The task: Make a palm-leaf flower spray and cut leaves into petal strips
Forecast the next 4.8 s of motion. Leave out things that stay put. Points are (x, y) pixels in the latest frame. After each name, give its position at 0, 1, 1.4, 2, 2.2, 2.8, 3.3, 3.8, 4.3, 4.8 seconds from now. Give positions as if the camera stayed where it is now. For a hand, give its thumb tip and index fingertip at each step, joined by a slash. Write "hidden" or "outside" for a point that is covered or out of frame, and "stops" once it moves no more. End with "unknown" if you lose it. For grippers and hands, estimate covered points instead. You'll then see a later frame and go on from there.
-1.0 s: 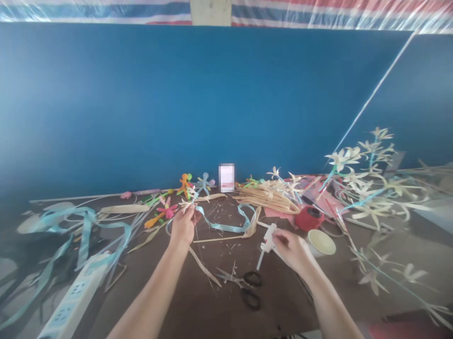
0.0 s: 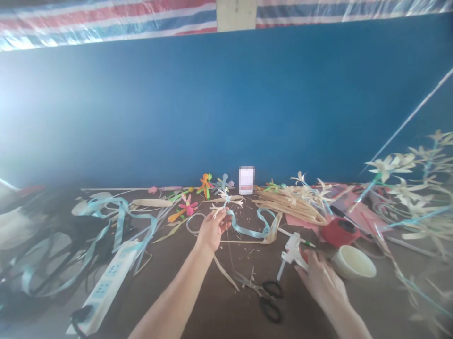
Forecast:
white palm-leaf flower spray on wire stem: (225, 202) (231, 206) (232, 206) (233, 206) (233, 206) (232, 202) (237, 206) (235, 205) (235, 204) (230, 203)
light blue ribbon: (251, 231) (245, 231) (245, 231) (245, 230) (262, 217) (255, 230) (249, 233) (252, 237) (269, 224) (270, 224)
white hot glue gun: (293, 250) (281, 233) (277, 237) (278, 239) (275, 241) (296, 250) (317, 259) stops
left hand: (225, 211)/(227, 209) (232, 215)/(233, 215) (233, 215)/(235, 214) (235, 216)/(237, 214) (234, 215)/(235, 213) (233, 211)/(234, 210) (238, 215)/(240, 213) (237, 216)/(238, 211) (236, 214)/(237, 211) (235, 213)/(236, 210)
right hand: (302, 264)/(305, 254) (275, 245)/(259, 243) (272, 246)/(258, 244) (274, 246)/(260, 247) (275, 248)/(260, 249) (303, 261)/(300, 247) (250, 218)/(240, 216) (239, 215)/(239, 220) (240, 221)/(238, 218) (239, 217)/(237, 214)

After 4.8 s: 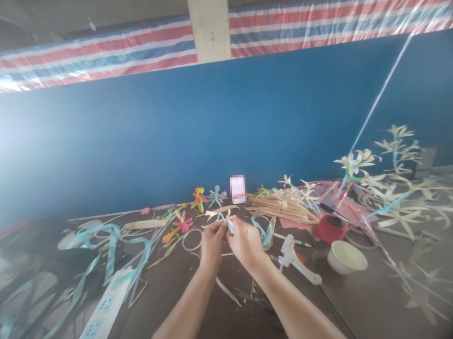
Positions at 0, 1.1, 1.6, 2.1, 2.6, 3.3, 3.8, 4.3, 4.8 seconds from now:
white palm-leaf flower spray on wire stem: (222, 215) (221, 214) (224, 215) (225, 217) (220, 216) (136, 204) (218, 208) (224, 215) (228, 219)
light blue ribbon: (262, 231) (260, 230) (264, 233) (263, 235) (262, 243) (206, 226) (225, 258) (233, 254) (236, 245)
left hand: (227, 224)/(229, 222) (226, 223)/(226, 222) (228, 224)/(228, 224) (228, 225)/(228, 225) (225, 224)/(225, 225) (136, 208)/(139, 208) (220, 215)/(220, 213) (227, 223)/(228, 221) (229, 226)/(230, 227)
right hand: (231, 228)/(230, 225) (230, 225)/(231, 227) (233, 226)/(232, 229) (234, 240)/(229, 239) (236, 278)/(225, 259) (264, 239)/(252, 228) (236, 226)/(228, 221) (233, 228)/(233, 232) (242, 227)/(241, 231)

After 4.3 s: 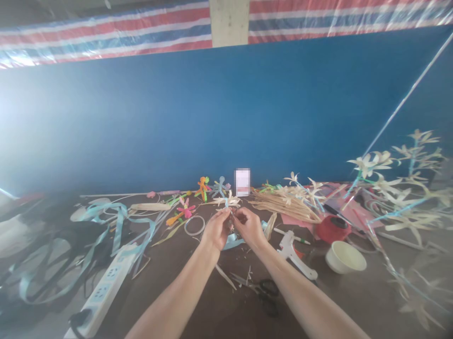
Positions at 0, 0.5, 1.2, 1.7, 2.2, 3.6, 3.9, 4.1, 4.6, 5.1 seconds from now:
white palm-leaf flower spray on wire stem: (227, 203) (231, 208) (230, 211) (229, 208) (221, 208) (208, 195) (178, 185) (156, 182) (149, 185) (204, 193)
light blue ribbon: (234, 241) (237, 233) (235, 231) (235, 230) (249, 223) (220, 244) (218, 222) (224, 205) (206, 230) (217, 224)
left hand: (230, 211)/(231, 210) (231, 215)/(232, 216) (235, 217)/(234, 221) (233, 218)/(233, 221) (225, 216)/(225, 219) (211, 201)/(211, 200) (188, 190)/(187, 189) (166, 185)/(163, 185) (160, 191)/(156, 190) (210, 203)/(208, 204)
right hand: (235, 217)/(235, 221) (244, 217)/(243, 221) (244, 217)/(244, 221) (246, 218)/(243, 219) (257, 210)/(252, 207) (235, 290)/(226, 288) (248, 261)/(235, 240) (269, 227)/(263, 218) (249, 226)/(240, 222) (225, 217)/(222, 207)

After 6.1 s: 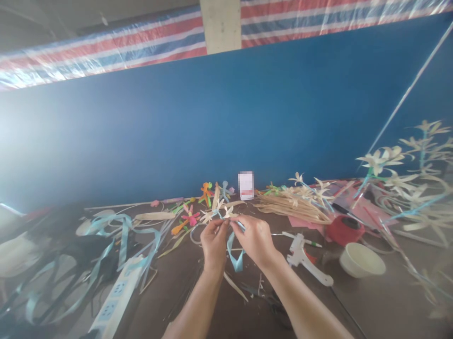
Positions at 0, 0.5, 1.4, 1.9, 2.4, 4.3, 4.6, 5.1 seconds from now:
white palm-leaf flower spray on wire stem: (218, 213) (221, 212) (221, 212) (225, 217) (228, 213) (198, 212) (207, 218) (216, 221)
light blue ribbon: (234, 250) (235, 257) (235, 248) (241, 240) (243, 238) (243, 238) (245, 238) (248, 235)
black-handled scissors: (268, 300) (268, 300) (268, 300) (268, 300) (268, 300) (268, 300) (274, 294) (292, 277)
left hand: (227, 222)/(226, 222) (228, 222)/(225, 221) (227, 221)/(225, 220) (231, 226)/(231, 226) (230, 223)/(229, 225) (207, 219)/(204, 219) (212, 226)/(210, 227) (222, 229)/(221, 230)
right hand: (236, 223)/(231, 221) (236, 233)/(230, 222) (247, 238)/(239, 232) (253, 225)/(244, 212) (257, 224)/(252, 225) unknown

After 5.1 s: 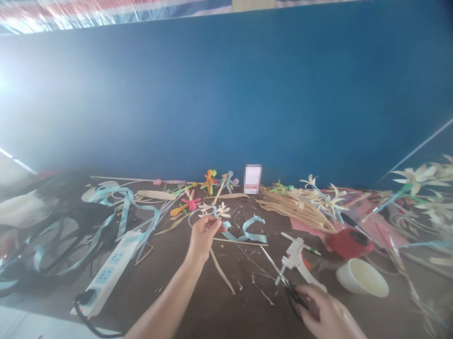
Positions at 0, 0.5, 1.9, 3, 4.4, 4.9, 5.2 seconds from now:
white palm-leaf flower spray on wire stem: (215, 212) (222, 216) (224, 221) (231, 222) (236, 212) stops
light blue ribbon: (247, 233) (251, 232) (250, 234) (251, 233) (255, 232) (257, 231) (256, 228)
black-handled scissors: (290, 290) (267, 282) (264, 287) stops
left hand: (221, 222)/(219, 222) (228, 227)/(228, 226) (226, 231)/(226, 231) (234, 236)/(233, 236) (240, 223)/(238, 222) stops
right hand: (301, 306)/(294, 297) (276, 285)/(269, 293) (263, 292)/(265, 296) (243, 242)/(241, 239) (254, 236)/(245, 236) (254, 235)/(253, 241) (254, 236)/(252, 240)

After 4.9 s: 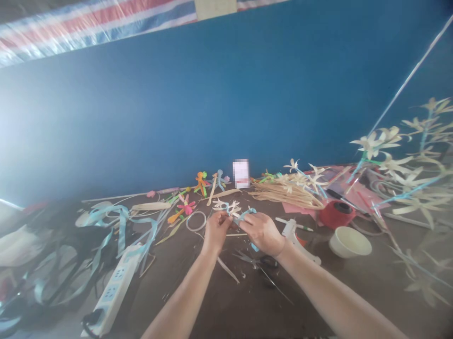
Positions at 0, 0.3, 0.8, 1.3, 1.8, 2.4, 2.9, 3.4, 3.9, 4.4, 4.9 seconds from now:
white palm-leaf flower spray on wire stem: (228, 208) (229, 207) (213, 204) (225, 211) (228, 213) (229, 217) (229, 217) (231, 217) (218, 212) (228, 215) (223, 218)
light blue ribbon: (248, 220) (247, 218) (245, 221) (247, 227) (245, 241) (244, 246) (244, 246) (245, 248) (243, 238) (243, 245) (243, 251)
white hot glue gun: (294, 237) (294, 237) (294, 237) (290, 235) (323, 235) (263, 243) (263, 244) (263, 246) (293, 239) (288, 242) (290, 244)
left hand: (233, 218)/(232, 217) (234, 216)/(232, 216) (221, 212)/(218, 211) (232, 219)/(231, 219) (234, 222)/(233, 222) (234, 227)/(235, 227) (234, 227)/(235, 226) (235, 226)/(236, 226) (226, 222)/(224, 221) (233, 224)/(234, 224) (228, 229)/(229, 229)
right hand: (245, 225)/(246, 231) (246, 226)/(246, 230) (263, 242)/(257, 235) (296, 244)/(296, 236) (323, 240)/(310, 232) (266, 251)/(266, 264) (266, 252)/(265, 259) (268, 255)/(265, 260) (305, 251)/(297, 237) (285, 240)/(280, 229) (235, 233)/(237, 235)

